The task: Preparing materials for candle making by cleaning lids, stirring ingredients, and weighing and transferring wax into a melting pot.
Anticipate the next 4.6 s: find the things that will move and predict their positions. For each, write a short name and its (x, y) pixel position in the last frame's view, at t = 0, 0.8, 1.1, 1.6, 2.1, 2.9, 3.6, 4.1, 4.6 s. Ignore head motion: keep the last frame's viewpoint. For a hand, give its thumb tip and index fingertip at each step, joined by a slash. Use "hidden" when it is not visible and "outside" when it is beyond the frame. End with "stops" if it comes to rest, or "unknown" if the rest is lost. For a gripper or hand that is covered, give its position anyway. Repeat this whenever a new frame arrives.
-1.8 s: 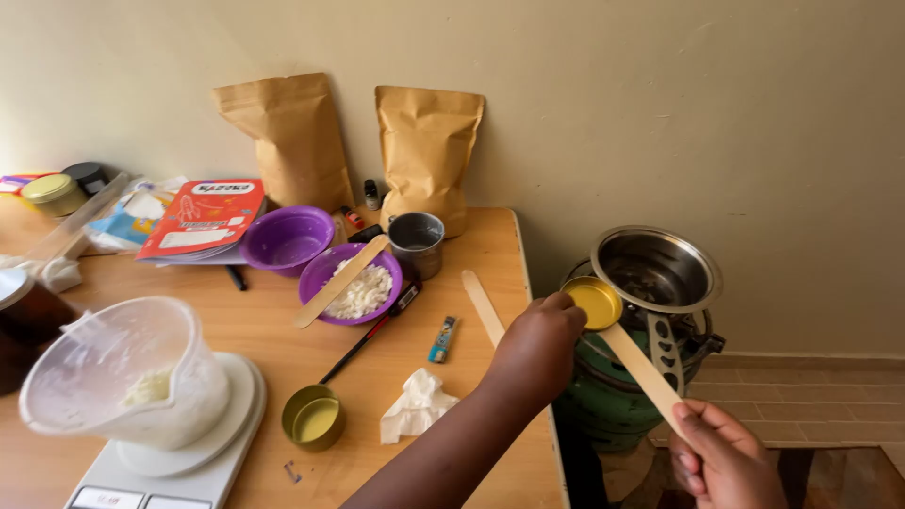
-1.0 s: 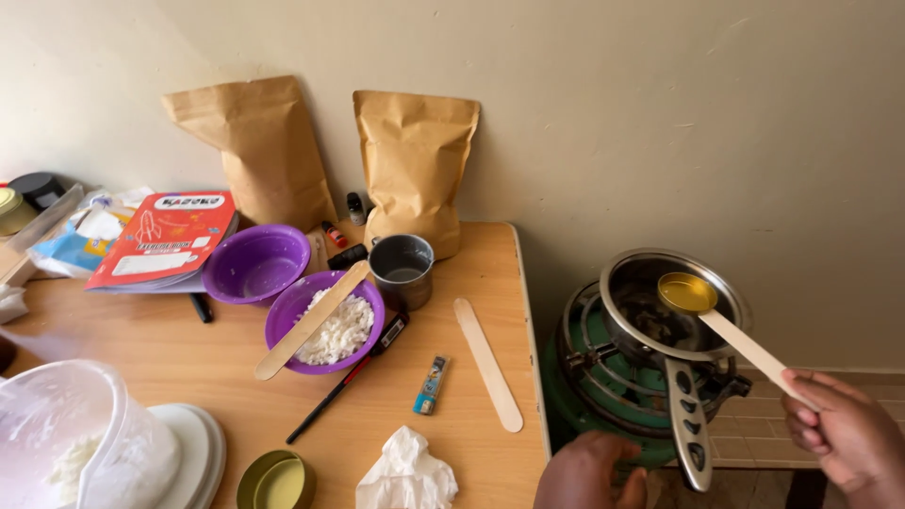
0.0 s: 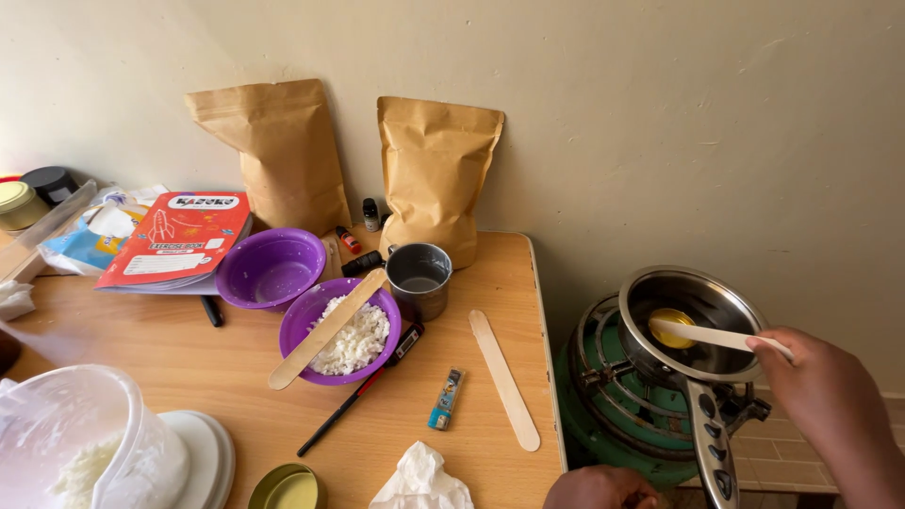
gold tin lid: (670, 327) (662, 328) (663, 328) (658, 327) (671, 333) (661, 325) (654, 323) (647, 321) (643, 314)
wooden stirring stick: (720, 338) (734, 333) (739, 345) (720, 330) (716, 338) (798, 327) (758, 337) (749, 344) (746, 335)
left hand: (654, 508)/outside (652, 497)/(655, 501) (653, 495)/(656, 500) (653, 496)/(653, 497) (657, 498)/(656, 501) (654, 506)/outside (656, 498)/(656, 505) stops
right hand: (765, 345)/(750, 350) (777, 342)/(770, 347) (778, 350)/(767, 359) (754, 341)/(747, 346) (754, 344)/(745, 355) (857, 330)/(851, 332) (810, 336)/(793, 340) (823, 349)/(806, 344) (818, 349)/(810, 345)

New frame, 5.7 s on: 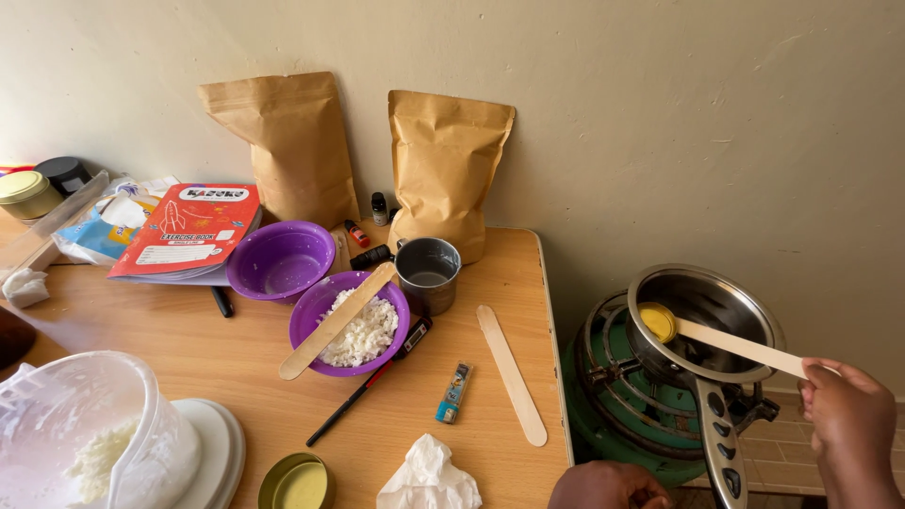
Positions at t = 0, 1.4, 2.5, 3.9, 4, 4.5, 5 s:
gold tin lid: (656, 322) hidden (657, 315) (643, 303) (645, 302) (678, 275) (717, 259)
wooden stirring stick: (749, 349) (778, 350) (745, 346) (714, 338) (718, 339) (745, 326) (773, 320)
right hand: (806, 364)/(802, 362) (838, 367)/(823, 356) (794, 360)/(787, 354) (772, 372)/(766, 359) (777, 374)/(769, 361) (799, 385)/(791, 364) (816, 387)/(807, 367)

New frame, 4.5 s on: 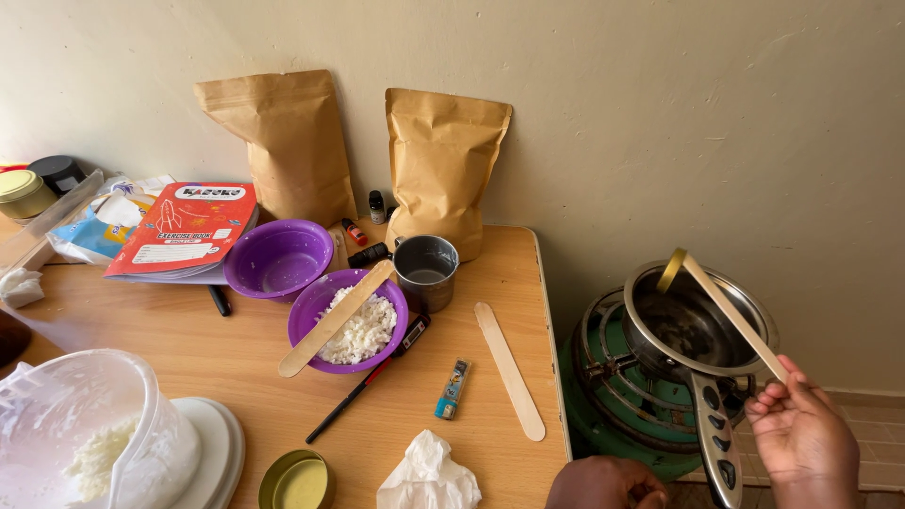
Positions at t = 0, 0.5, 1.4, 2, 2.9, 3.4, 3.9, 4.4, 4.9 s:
gold tin lid: (672, 270) (710, 254) (770, 287) (653, 304) (415, 410) (413, 408) (415, 414) (432, 398) (402, 410)
wooden stirring stick: (737, 320) (763, 313) (830, 366) (730, 403) (542, 468) (504, 466) outside stops
crumpled white tissue: (427, 475) (427, 475) (427, 475) (467, 476) (460, 432) (452, 430) (440, 434) (435, 417) (435, 422)
left hand: (665, 493)/(665, 495) (665, 492)/(667, 493) (442, 485)/(464, 447) (441, 453)/(433, 449) (383, 397)/(423, 382) (377, 395)/(414, 384) (384, 387)/(412, 379) (446, 421)/(405, 369) (393, 389)/(407, 375)
right hand: (789, 376)/(782, 356) (805, 378)/(796, 359) (867, 437)/(862, 418) (785, 481)/(767, 457) outside/(603, 491) outside/(534, 474) (481, 385)/(476, 354) (450, 403)/(463, 378) (457, 396)/(461, 378)

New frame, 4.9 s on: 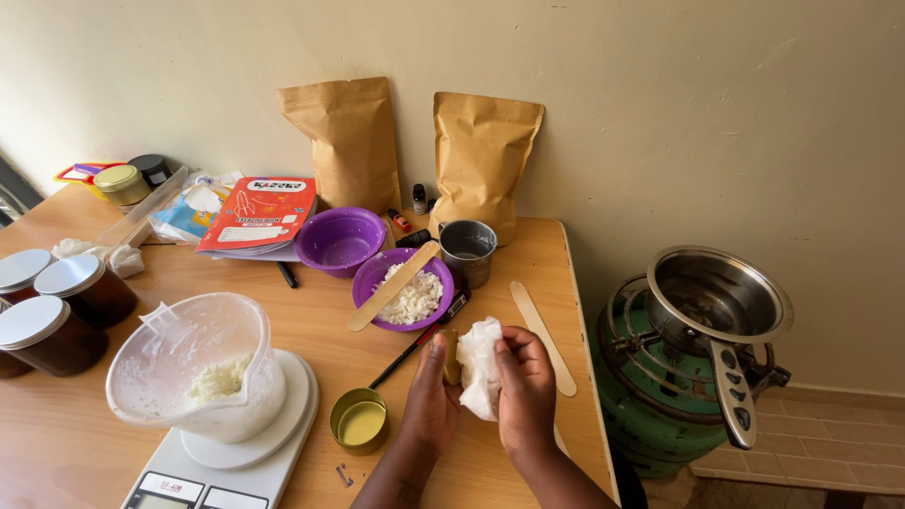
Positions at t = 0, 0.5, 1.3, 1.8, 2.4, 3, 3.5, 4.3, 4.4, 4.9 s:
gold tin lid: (451, 358) (462, 360) (488, 345) (488, 329) (480, 324) (465, 334) (507, 332) (436, 345) stops
crumpled white tissue: (479, 368) (473, 397) (472, 383) (476, 355) (458, 341) (456, 352) (469, 360) (468, 349) (470, 351) (462, 337)
left hand: (443, 340)/(453, 333) (502, 385)/(430, 307) (479, 372)/(455, 332) (460, 359)/(457, 337) (441, 355)/(444, 329) (459, 352)/(454, 335) (444, 354)/(436, 347) (417, 337)/(431, 327) (409, 335)/(432, 325) (417, 334)/(436, 312)
right hand: (499, 344)/(502, 331) (505, 334)/(482, 335) (507, 333)/(500, 330) (507, 337)/(504, 311) (498, 336)/(504, 310) (488, 341)/(485, 319) (528, 333)/(532, 318) (475, 375)/(473, 327) (468, 376)/(467, 332) (468, 367)/(467, 336)

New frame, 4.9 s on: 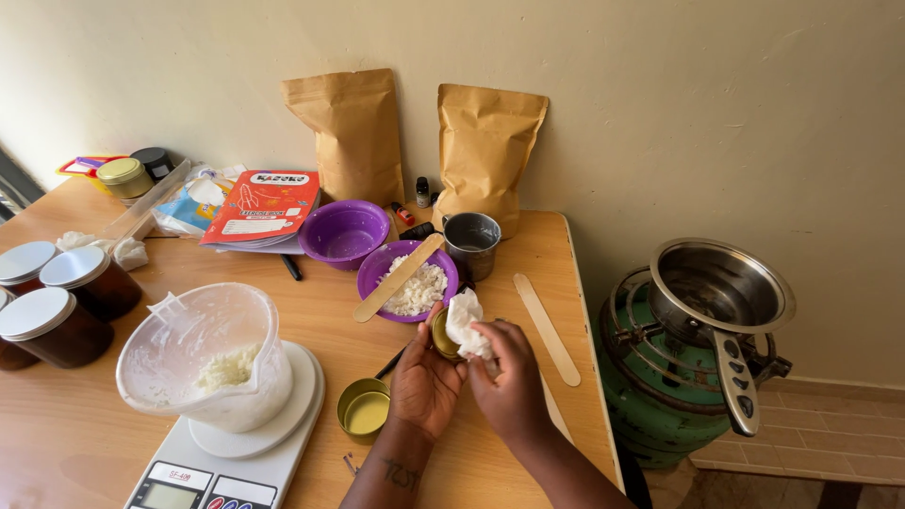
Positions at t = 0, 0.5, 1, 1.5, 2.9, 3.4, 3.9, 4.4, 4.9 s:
gold tin lid: (444, 334) (463, 328) (453, 337) (456, 342) (444, 356) (468, 356) (448, 359) (460, 346) (449, 366)
crumpled white tissue: (468, 327) (453, 340) (455, 342) (455, 372) (506, 332) (486, 338) (486, 342) (423, 345) (462, 321)
left hand: (423, 325)/(441, 303) (434, 324)/(455, 314) (436, 337)/(458, 309) (438, 341)/(462, 314) (416, 331)/(449, 330) (437, 330)/(465, 344) (425, 327)/(459, 325) (413, 329)/(455, 325) (440, 330)/(474, 318)
right hand: (474, 357)/(473, 326) (465, 380)/(440, 340) (457, 382)/(446, 335) (473, 392)/(453, 370) (502, 353)/(510, 318) (488, 358)/(480, 328) (483, 359)/(480, 329) (431, 391)/(411, 344) (469, 358)/(464, 312)

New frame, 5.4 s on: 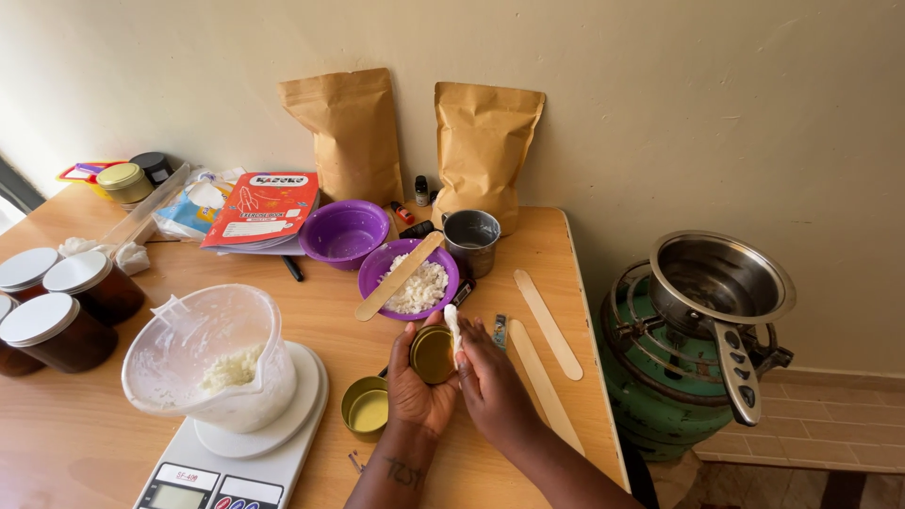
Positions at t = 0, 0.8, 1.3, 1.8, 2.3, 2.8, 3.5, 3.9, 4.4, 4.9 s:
gold tin lid: (433, 353) (447, 369) (432, 352) (443, 363) (440, 349) (432, 346) (439, 358) (450, 345) (440, 363) (454, 335)
crumpled white tissue: (452, 327) (446, 332) (455, 363) (446, 332) (459, 330) (453, 329) (479, 331) (433, 356) (447, 353) (461, 356)
left hand: (411, 325)/(436, 315) (436, 325)/(457, 319) (411, 328)/(424, 309) (431, 324)/(451, 319) (409, 328)/(436, 307) (409, 326)/(430, 309) (401, 325)/(454, 309) (427, 329)/(471, 316) (438, 329)/(451, 321) (430, 340)/(432, 310)
right hand: (457, 356)/(455, 317) (460, 356)/(442, 326) (453, 359)/(446, 331) (458, 358)/(447, 321) (465, 353)/(458, 323) (452, 363)/(457, 320) (480, 352)/(484, 336) (441, 385)/(421, 366) (443, 382)/(443, 356) (456, 369)/(450, 349)

